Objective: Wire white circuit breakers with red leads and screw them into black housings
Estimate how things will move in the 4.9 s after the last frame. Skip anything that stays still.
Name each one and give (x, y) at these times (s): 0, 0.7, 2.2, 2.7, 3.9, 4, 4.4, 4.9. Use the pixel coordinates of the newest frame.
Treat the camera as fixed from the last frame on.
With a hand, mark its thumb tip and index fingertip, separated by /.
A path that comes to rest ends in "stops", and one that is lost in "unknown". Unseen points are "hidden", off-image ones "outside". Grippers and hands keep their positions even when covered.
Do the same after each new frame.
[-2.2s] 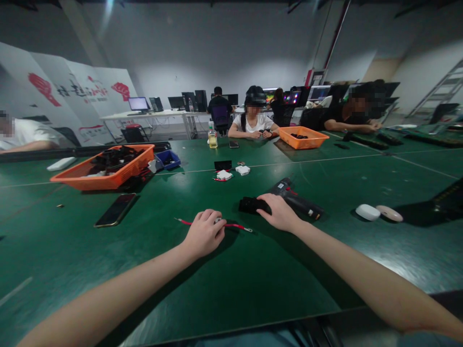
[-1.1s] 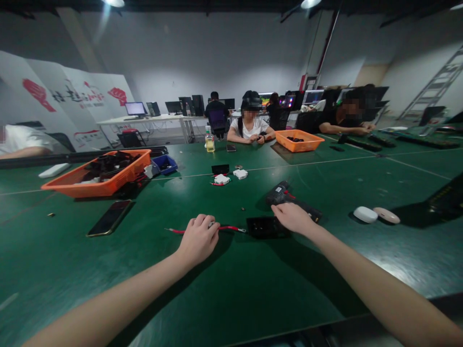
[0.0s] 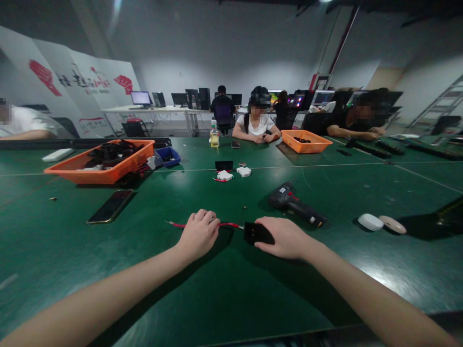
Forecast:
black plastic housing: (262, 233) (258, 233) (240, 227) stops
small metal screw: (245, 207) (245, 207) (257, 210) (256, 210) hidden hidden hidden hidden
right hand: (257, 243)/(255, 226) (252, 245)/(250, 227) (258, 212)/(260, 211) (258, 210)/(259, 211) (243, 213)/(243, 214) stops

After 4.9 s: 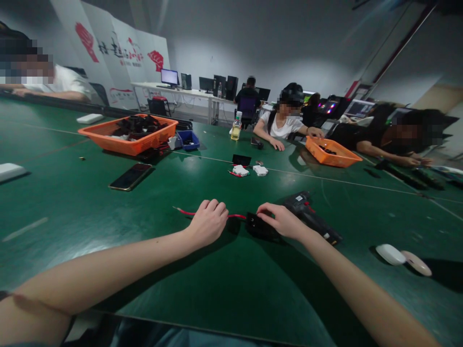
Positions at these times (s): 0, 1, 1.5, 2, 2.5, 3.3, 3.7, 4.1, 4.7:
small metal screw: hidden hidden hidden (279, 195) (266, 202) (275, 194) (273, 197) (269, 198) (260, 207)
right hand: (259, 214)/(258, 215) (262, 214)/(257, 211) (263, 216)/(257, 214) (280, 193)/(277, 190) (268, 203)/(264, 201) (276, 193)/(277, 192) (275, 193)/(274, 195) (272, 196)/(271, 195) (261, 209)/(259, 206)

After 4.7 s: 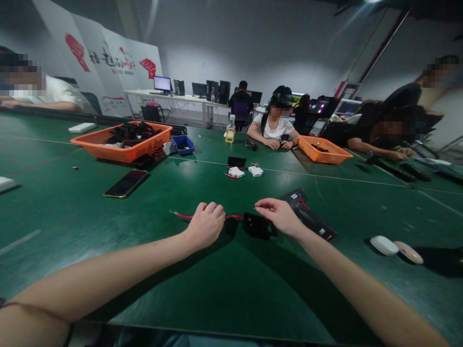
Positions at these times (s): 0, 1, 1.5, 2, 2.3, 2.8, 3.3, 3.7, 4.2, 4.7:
small metal screw: (255, 207) (248, 217) hidden hidden hidden hidden hidden hidden hidden hidden
black and red cordless drill: (305, 212) (305, 212) (305, 212) (305, 212) (305, 212) (305, 212) (304, 211) (303, 212) (311, 205) (320, 223)
right hand: (256, 209)/(254, 206) (251, 219)/(249, 220) (252, 223)/(250, 221) (250, 233)/(249, 224) (250, 233)/(248, 222) (250, 236)/(247, 219) (292, 211)/(304, 205) (293, 212)/(303, 212) (301, 193)/(299, 201) (309, 210)/(295, 219)

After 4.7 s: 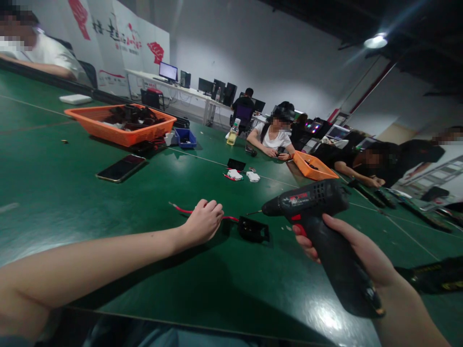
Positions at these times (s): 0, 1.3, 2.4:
black and red cordless drill: (323, 231) (309, 236) (309, 234)
right hand: (310, 220)/(296, 226) (296, 223)/(288, 230) (295, 221)/(288, 229)

